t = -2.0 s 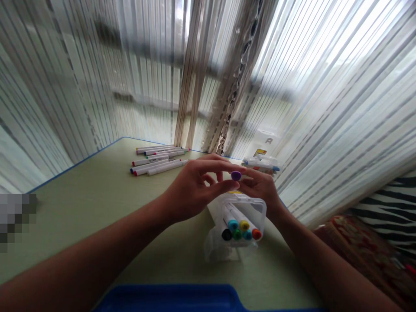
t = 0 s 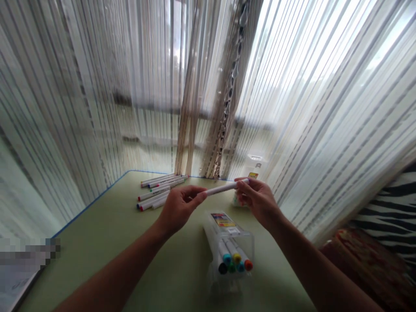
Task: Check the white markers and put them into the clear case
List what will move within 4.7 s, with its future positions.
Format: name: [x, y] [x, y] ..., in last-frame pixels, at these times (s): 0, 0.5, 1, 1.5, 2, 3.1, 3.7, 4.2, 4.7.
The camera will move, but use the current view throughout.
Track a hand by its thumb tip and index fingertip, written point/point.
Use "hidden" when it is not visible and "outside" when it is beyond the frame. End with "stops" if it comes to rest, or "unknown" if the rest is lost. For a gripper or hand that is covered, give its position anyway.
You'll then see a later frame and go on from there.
white marker with purple cap: [223, 188] [203, 183] [198, 197] [209, 182] [207, 186] [216, 180] [234, 200] [328, 231] [315, 291]
left hand: [209, 195]/[208, 193] [202, 193]/[203, 190] [198, 194]/[202, 193] [204, 198]/[208, 192] [203, 196]/[208, 190] [194, 189]/[201, 181] [204, 201]/[213, 190] [205, 200]/[210, 191] [207, 201]/[210, 193]
right hand: [238, 183]/[235, 184] [200, 191]/[199, 183] [195, 200]/[193, 195] [199, 186]/[207, 178] [200, 192]/[200, 181] [229, 183]/[225, 179] [255, 207]/[246, 201] [373, 242]/[368, 229] outside/[350, 307]

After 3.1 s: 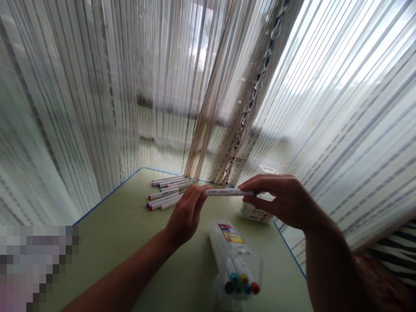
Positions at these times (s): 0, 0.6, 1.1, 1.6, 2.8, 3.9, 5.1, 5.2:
white marker with purple cap: [228, 192] [246, 216] [351, 272] outside [253, 276] [246, 265] stops
white marker with pale cap: [174, 201] [174, 201] [174, 201] [174, 201] [174, 201] [174, 201] [188, 201] [187, 201]
left hand: [205, 198]/[213, 190] [214, 212]/[224, 202] [215, 211]/[220, 201] [217, 212]/[220, 203] [217, 213]/[221, 206] [207, 208]/[208, 213] [182, 203]/[179, 199] [184, 206]/[180, 202]
right hand: [243, 199]/[239, 193] [270, 230]/[261, 222] [408, 298]/[403, 281] outside [255, 296]/[258, 285] [239, 189]/[239, 202] [238, 206]/[237, 217] [237, 206]/[237, 218]

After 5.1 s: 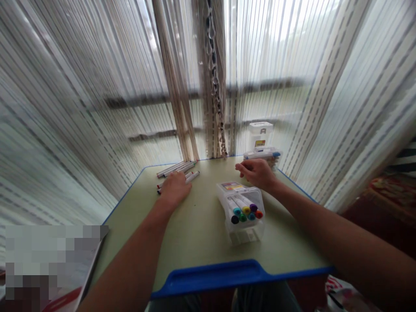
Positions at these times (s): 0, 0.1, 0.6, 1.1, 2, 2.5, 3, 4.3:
white marker with pale cap: [189, 178] [189, 178] [218, 167] [225, 162] [223, 164] [219, 165] stops
left hand: [187, 183]/[184, 181] [190, 184]/[186, 183] [214, 172]/[213, 170] [211, 166]/[213, 165] [212, 166]/[212, 162] [206, 161]/[206, 169] [212, 168]/[208, 162] [210, 167]/[208, 165]
right hand: [236, 166]/[239, 176] [235, 166]/[239, 176] [238, 155]/[232, 162] [242, 152]/[239, 155] [242, 150]/[242, 165] [237, 158]/[237, 159] [238, 156]/[238, 159] [238, 161]/[236, 159]

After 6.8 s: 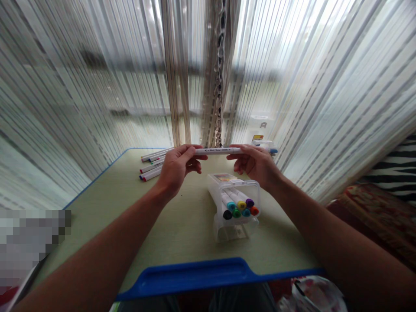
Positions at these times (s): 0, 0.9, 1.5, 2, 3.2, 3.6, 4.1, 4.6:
left hand: [198, 148]/[203, 149] [212, 158]/[206, 153] [207, 151]/[205, 147] [194, 147]/[203, 147] [203, 153]/[205, 153] [195, 149]/[202, 148] [197, 149]/[203, 150] [209, 153]/[204, 156]
right hand: [239, 147]/[230, 148] [230, 156]/[230, 153] [237, 147]/[231, 147] [241, 143]/[232, 144] [234, 151]/[231, 153] [240, 147]/[231, 146] [242, 148]/[232, 146] [233, 151]/[231, 153]

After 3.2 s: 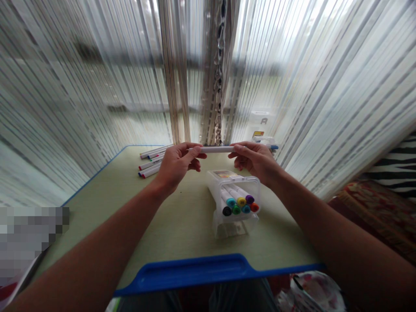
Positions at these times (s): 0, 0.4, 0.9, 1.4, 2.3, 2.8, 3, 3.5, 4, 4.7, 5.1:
left hand: [203, 149]/[204, 150] [194, 145]/[201, 145] [196, 146]/[202, 146] [208, 149]/[203, 152] [197, 147]/[204, 148] [194, 146]/[203, 147] [202, 148]/[204, 149] [212, 155]/[205, 156] [203, 148]/[204, 152] [199, 147]/[204, 151] [211, 154]/[205, 155]
right hand: [234, 147]/[231, 149] [240, 143]/[231, 142] [242, 144]/[232, 143] [233, 147]/[231, 149] [240, 144]/[230, 144] [243, 145]/[232, 144] [238, 146]/[230, 145] [229, 152]/[230, 152] [237, 144]/[231, 146] [241, 146]/[230, 146] [231, 150]/[230, 153]

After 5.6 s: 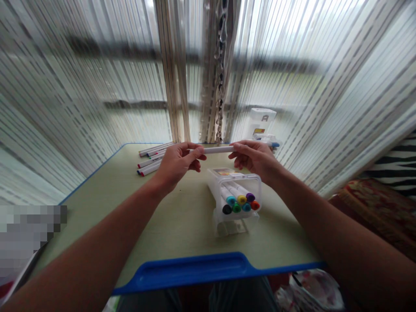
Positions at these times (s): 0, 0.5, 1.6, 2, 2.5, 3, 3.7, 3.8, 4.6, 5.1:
left hand: [207, 150]/[205, 151] [195, 144]/[204, 147] [209, 150]/[205, 150] [212, 153]/[207, 153] [204, 149]/[205, 149] [195, 147]/[204, 147] [201, 148]/[204, 148] [206, 150]/[205, 149] [207, 148]/[206, 151] [193, 144]/[203, 147]
right hand: [233, 145]/[232, 149] [240, 143]/[230, 143] [234, 143]/[230, 145] [231, 148]/[231, 148] [235, 142]/[231, 145] [244, 142]/[231, 142] [239, 142]/[231, 144] [236, 142]/[231, 145] [233, 144]/[232, 150] [237, 143]/[229, 144]

